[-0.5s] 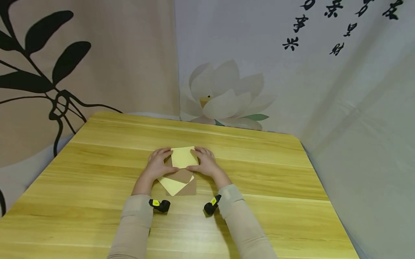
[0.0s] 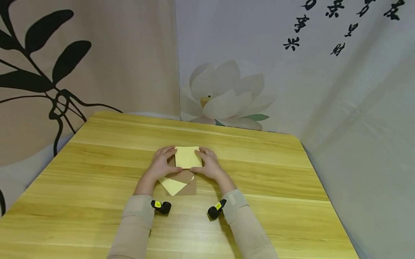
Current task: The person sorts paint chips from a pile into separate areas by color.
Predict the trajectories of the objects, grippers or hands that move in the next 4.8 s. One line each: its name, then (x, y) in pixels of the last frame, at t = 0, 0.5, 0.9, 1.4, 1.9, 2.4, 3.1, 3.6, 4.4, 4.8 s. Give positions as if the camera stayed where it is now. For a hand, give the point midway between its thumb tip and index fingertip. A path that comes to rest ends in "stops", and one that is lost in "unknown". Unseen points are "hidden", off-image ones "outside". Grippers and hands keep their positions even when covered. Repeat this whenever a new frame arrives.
yellow square paint chip: (188, 158) (197, 158) (207, 160) (218, 162) (224, 164) stops
brown square paint chip: (180, 173) (180, 173) (180, 173) (180, 173) (180, 173) (180, 173) (180, 173) (180, 173) (189, 168) (188, 168)
left hand: (176, 159) (185, 160) (194, 161) (205, 163) (212, 165) (214, 165) (214, 164) (206, 163) (184, 162) (178, 162)
right hand: (189, 159) (198, 160) (207, 162) (218, 164) (225, 165) (228, 166) (227, 167) (222, 166) (203, 168) (196, 169)

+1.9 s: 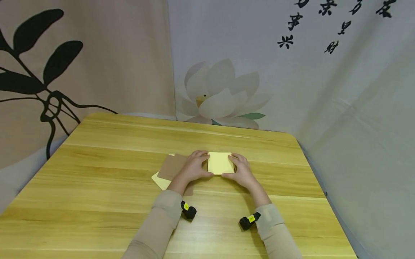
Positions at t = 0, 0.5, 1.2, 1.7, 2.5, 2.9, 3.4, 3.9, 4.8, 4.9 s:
brown square paint chip: (174, 168) (174, 168) (174, 168) (174, 168) (182, 168) (181, 169) (181, 168) (180, 169) (185, 169) (186, 170)
left hand: (208, 165) (211, 164) (211, 164) (202, 163) (180, 162) (174, 163) (171, 164) (171, 165) (174, 168) (176, 169)
right hand: (221, 165) (224, 165) (223, 166) (218, 165) (199, 168) (192, 170) (188, 170) (186, 170) (190, 171) (191, 172)

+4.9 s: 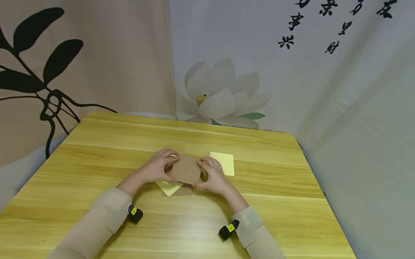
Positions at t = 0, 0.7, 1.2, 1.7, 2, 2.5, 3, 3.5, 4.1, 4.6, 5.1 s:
brown square paint chip: (186, 170) (201, 180) (213, 186) (221, 191) (224, 192) stops
left hand: (175, 168) (190, 178) (201, 185) (210, 192) (212, 193) (212, 194) (210, 194) (199, 185) (180, 176) (169, 172) (166, 168)
right hand: (191, 172) (205, 181) (216, 187) (224, 192) (227, 194) (226, 194) (225, 194) (219, 186) (201, 178) (189, 175) (181, 174)

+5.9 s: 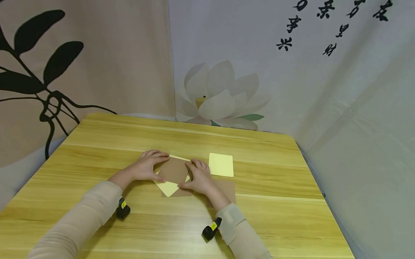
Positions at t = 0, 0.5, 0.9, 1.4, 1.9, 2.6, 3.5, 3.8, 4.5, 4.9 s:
brown square paint chip: (173, 170) (173, 171) (175, 171) (185, 175) (198, 180) (214, 190) (222, 194) stops
left hand: (165, 169) (165, 169) (166, 169) (176, 174) (188, 180) (205, 190) (211, 195) (211, 195) (205, 193) (194, 189)

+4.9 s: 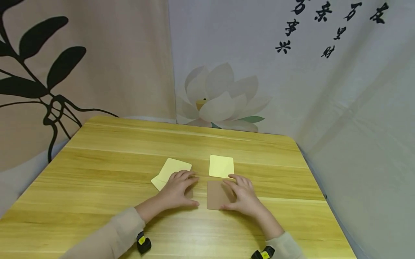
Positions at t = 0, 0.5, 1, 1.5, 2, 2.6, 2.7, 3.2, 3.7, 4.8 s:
yellow square paint chip: (172, 170) (172, 170) (172, 170) (172, 170) (175, 173) (175, 172) (175, 172) (176, 171) (188, 172) (216, 169)
left hand: (195, 191) (182, 184) (171, 176) (165, 171) (165, 169) (166, 170) (166, 170) (168, 170) (178, 171) (206, 169)
right hand: (217, 193) (208, 188) (195, 183) (184, 178) (180, 175) (179, 175) (178, 175) (180, 174) (191, 175) (219, 171)

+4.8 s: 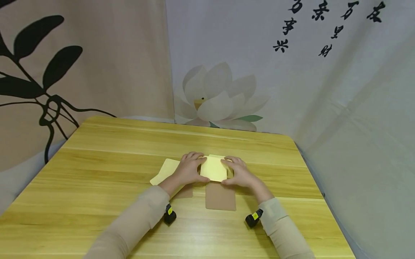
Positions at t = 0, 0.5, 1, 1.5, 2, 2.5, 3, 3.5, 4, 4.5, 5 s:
left hand: (205, 169) (210, 166) (212, 165) (212, 166) (207, 169) (197, 171) (184, 173) (169, 172) (162, 171) stops
right hand: (217, 171) (222, 167) (223, 167) (223, 167) (223, 170) (216, 171) (203, 171) (189, 172) (180, 175) stops

